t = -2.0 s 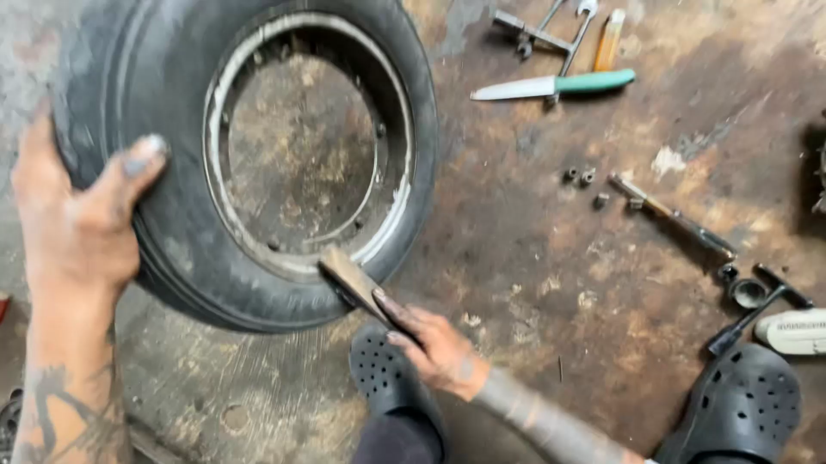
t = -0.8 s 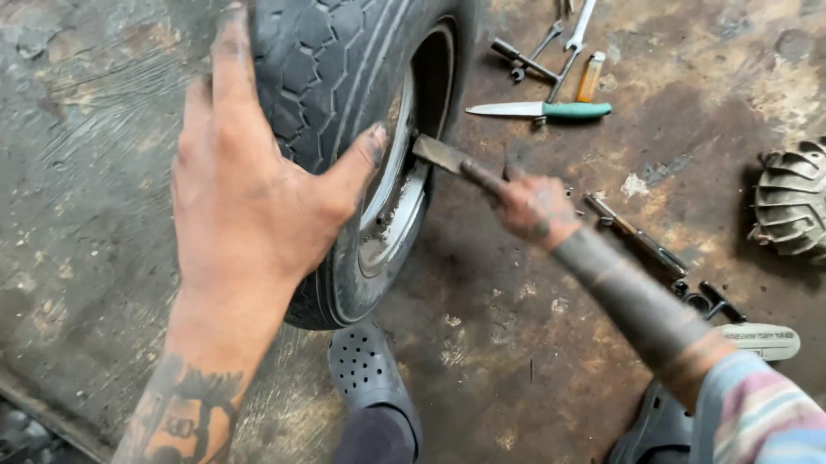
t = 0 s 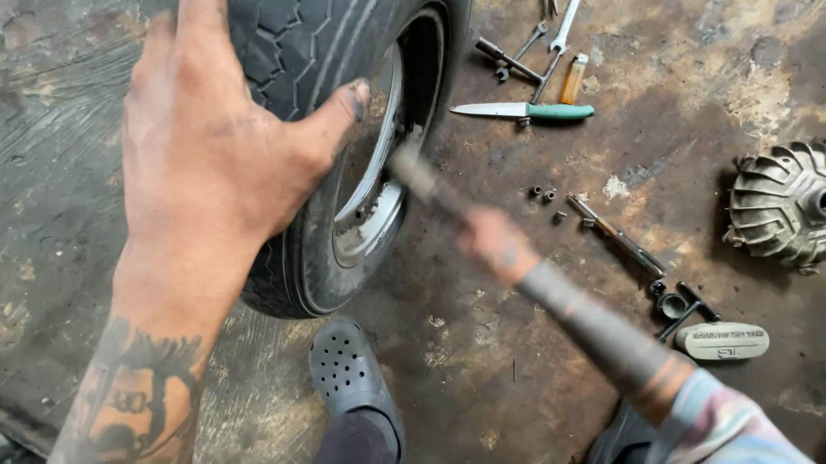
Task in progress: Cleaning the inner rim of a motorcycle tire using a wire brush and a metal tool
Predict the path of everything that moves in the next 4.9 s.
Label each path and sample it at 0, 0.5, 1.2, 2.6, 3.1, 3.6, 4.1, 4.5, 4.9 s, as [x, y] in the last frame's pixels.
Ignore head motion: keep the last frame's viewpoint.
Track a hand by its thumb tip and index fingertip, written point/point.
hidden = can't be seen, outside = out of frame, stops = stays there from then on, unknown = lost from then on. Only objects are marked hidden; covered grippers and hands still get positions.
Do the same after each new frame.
black tire with metal rim: [346, 135] [373, 141] [348, 141] [353, 146] [375, 136] [376, 141] [356, 131] [364, 134] [247, 131]
wooden-handled wire brush: [429, 187] [412, 186] [406, 161] [411, 229] [404, 233] [421, 198] [413, 208] [417, 211] [410, 165]
left hand: [341, 87]/outside [389, 67]/[287, 14] [336, 50]/[251, 6] [345, 92]/[279, 3] [377, 91]/outside [371, 58]/[325, 80] [363, 11]/outside [357, 61]/outside [150, 84]/[163, 67]
right hand: [447, 197]/[448, 240] [423, 231]/[426, 195] [414, 203]/[413, 164] [442, 263]/[424, 225] [433, 276]/[420, 234] [445, 235]/[434, 201] [428, 236]/[423, 197] [433, 239]/[428, 202] [428, 217]/[420, 182]

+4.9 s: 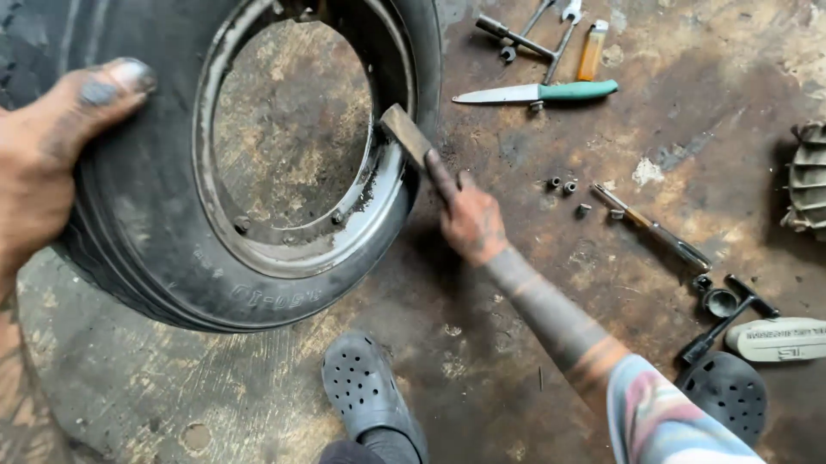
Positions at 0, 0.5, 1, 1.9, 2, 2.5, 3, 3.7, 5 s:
black tire with metal rim: [232, 129] [201, 165] [217, 195] [314, 216] [321, 221] [273, 221] [277, 224] [309, 253] [362, 243]
wooden-handled wire brush: [417, 148] [378, 279] [415, 233] [352, 300] [374, 291] [352, 292] [391, 276] [412, 280] [411, 303]
left hand: [125, 91]/[140, 73] [45, 156]/[53, 139] [146, 214]/[101, 190] [311, 298]/[169, 260] [315, 300]/[176, 264] [236, 286]/[94, 263] [237, 326]/[119, 312] [324, 388]/[182, 362] [364, 406]/[242, 360]
right hand: [441, 201]/[427, 166] [415, 296]/[404, 262] [424, 290]/[421, 246] [364, 349]/[367, 299] [382, 329]/[385, 287] [365, 340]/[369, 295] [404, 335]/[402, 307] [437, 317]/[422, 275] [452, 335]/[426, 289]

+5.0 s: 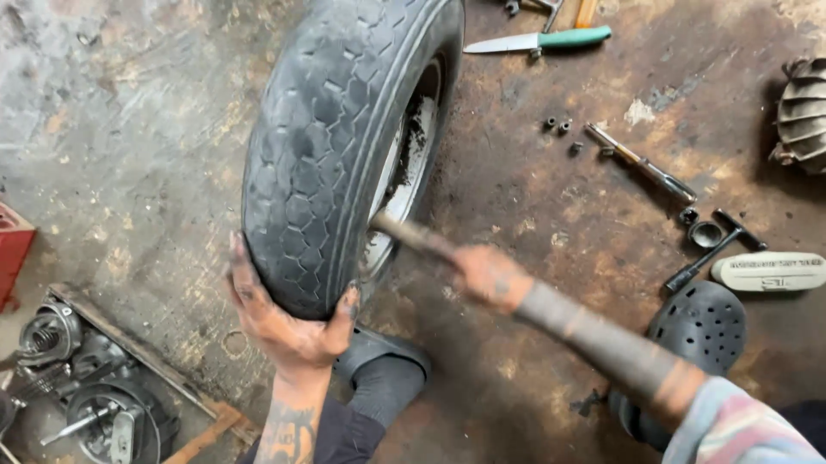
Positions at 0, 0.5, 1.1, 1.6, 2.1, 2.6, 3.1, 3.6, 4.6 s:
black tire with metal rim: [348, 148] [331, 148] [319, 121] [307, 100] [308, 103] [314, 100] [327, 98] [330, 102] [325, 238]
wooden-handled wire brush: [413, 237] [392, 253] [398, 209] [415, 165] [423, 189] [427, 159] [409, 170] [402, 176] [524, 189]
left hand: [352, 293]/[246, 243] [313, 278]/[210, 222] [290, 198]/[183, 124] [272, 142]/[164, 68] [288, 130]/[176, 50] [297, 114]/[189, 27] [315, 111]/[206, 34] [311, 135]/[208, 62] [329, 212]/[246, 134]
right hand: [451, 267]/[427, 225] [414, 283]/[399, 248] [404, 247]/[399, 211] [433, 206]/[427, 169] [445, 208]/[437, 175] [434, 204]/[430, 168] [415, 212]/[412, 179] [404, 214]/[395, 172] [526, 228]/[527, 199]

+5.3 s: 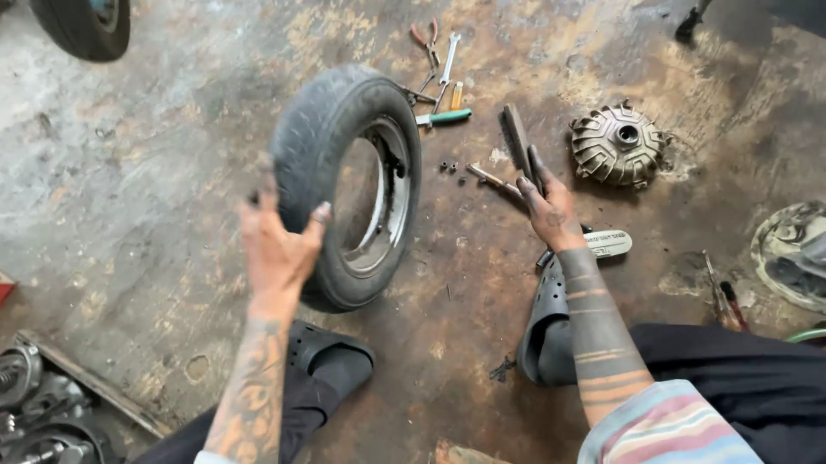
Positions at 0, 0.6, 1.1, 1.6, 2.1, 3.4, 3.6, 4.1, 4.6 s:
black tire with metal rim: [345, 187] [333, 201] [320, 175] [325, 175] [340, 172] [334, 169] [343, 171] [348, 165] [353, 158]
wooden-handled wire brush: [520, 148] [485, 185] [409, 252] [393, 271] [406, 240] [399, 273] [407, 249] [406, 245] [390, 257]
left hand: [323, 210]/[262, 164] [318, 239]/[253, 203] [317, 219]/[255, 171] [309, 197]/[262, 138] [316, 140]/[269, 87] [308, 125]/[270, 95] [308, 123]/[276, 97] [327, 162]/[288, 99] [344, 160]/[306, 92]
right hand: [518, 179]/[519, 160] [483, 217]/[485, 198] [426, 285]/[426, 269] [411, 297]/[405, 268] [408, 273]/[412, 242] [412, 299]/[414, 266] [416, 281]/[420, 249] [427, 268]/[412, 246] [404, 274]/[396, 242]

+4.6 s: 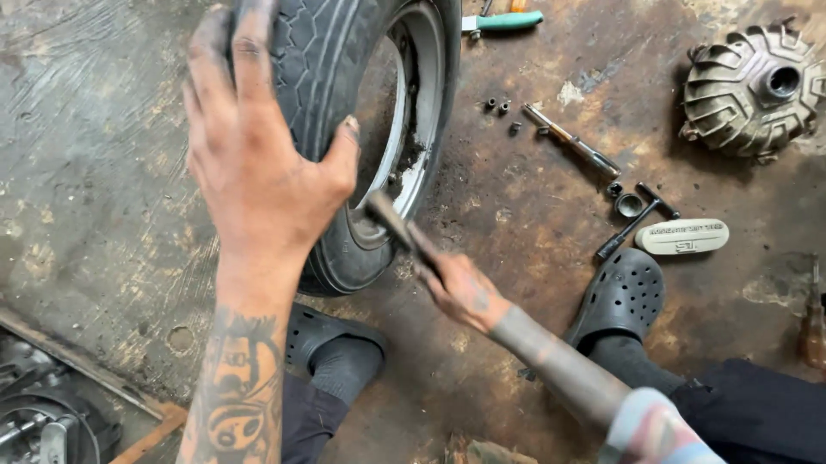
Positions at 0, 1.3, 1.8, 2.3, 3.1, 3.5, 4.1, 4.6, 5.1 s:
black tire with metal rim: [355, 131] [344, 128] [362, 138] [374, 142] [380, 138] [377, 138] [376, 141] [370, 149] [364, 147]
wooden-handled wire brush: [401, 232] [369, 231] [397, 206] [423, 238] [386, 258] [409, 224] [414, 240] [420, 230] [419, 220]
left hand: [341, 128]/[263, 7] [304, 140]/[244, 36] [328, 160]/[270, 59] [343, 196]/[279, 113] [349, 167]/[308, 68] [346, 174]/[302, 72] [335, 178]/[273, 93] [341, 183]/[269, 103] [338, 186]/[274, 89]
right hand: [418, 257]/[410, 212] [389, 264]/[380, 223] [408, 246]/[404, 205] [437, 272]/[420, 238] [409, 299]/[403, 256] [442, 286]/[426, 255] [435, 276]/[423, 232] [440, 264]/[427, 225] [447, 256]/[430, 220]

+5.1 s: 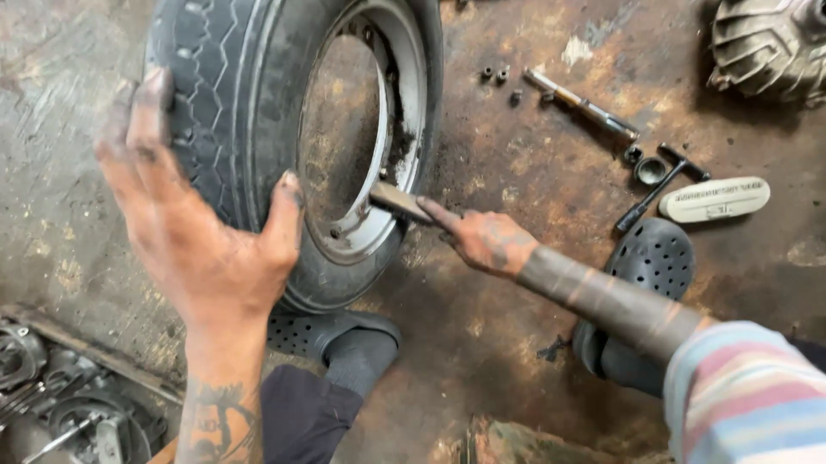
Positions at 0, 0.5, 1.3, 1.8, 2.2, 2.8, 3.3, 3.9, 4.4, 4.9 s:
black tire with metal rim: [297, 139] [307, 133] [339, 173] [345, 193] [327, 237] [316, 149] [299, 148] [321, 167] [369, 111] [316, 109]
wooden-handled wire brush: [408, 206] [392, 232] [527, 161] [522, 172] [542, 151] [539, 162] [511, 188] [467, 208] [420, 217] [420, 156]
left hand: [282, 183]/[163, 86] [290, 140]/[181, 27] [349, 172]/[209, 77] [359, 183]/[262, 79] [323, 220]/[152, 117] [325, 281]/[211, 241] [308, 221]/[172, 167] [313, 212]/[165, 141] [403, 131]/[294, 18] [282, 66]/outside
right hand: [441, 242]/[419, 205] [418, 262]/[408, 218] [528, 196]/[536, 170] [519, 188]/[528, 180] [536, 172]/[542, 164] [533, 187]/[539, 180] [508, 209]/[517, 192] [470, 239]/[478, 209] [425, 234]/[414, 197] [430, 189]/[424, 153]

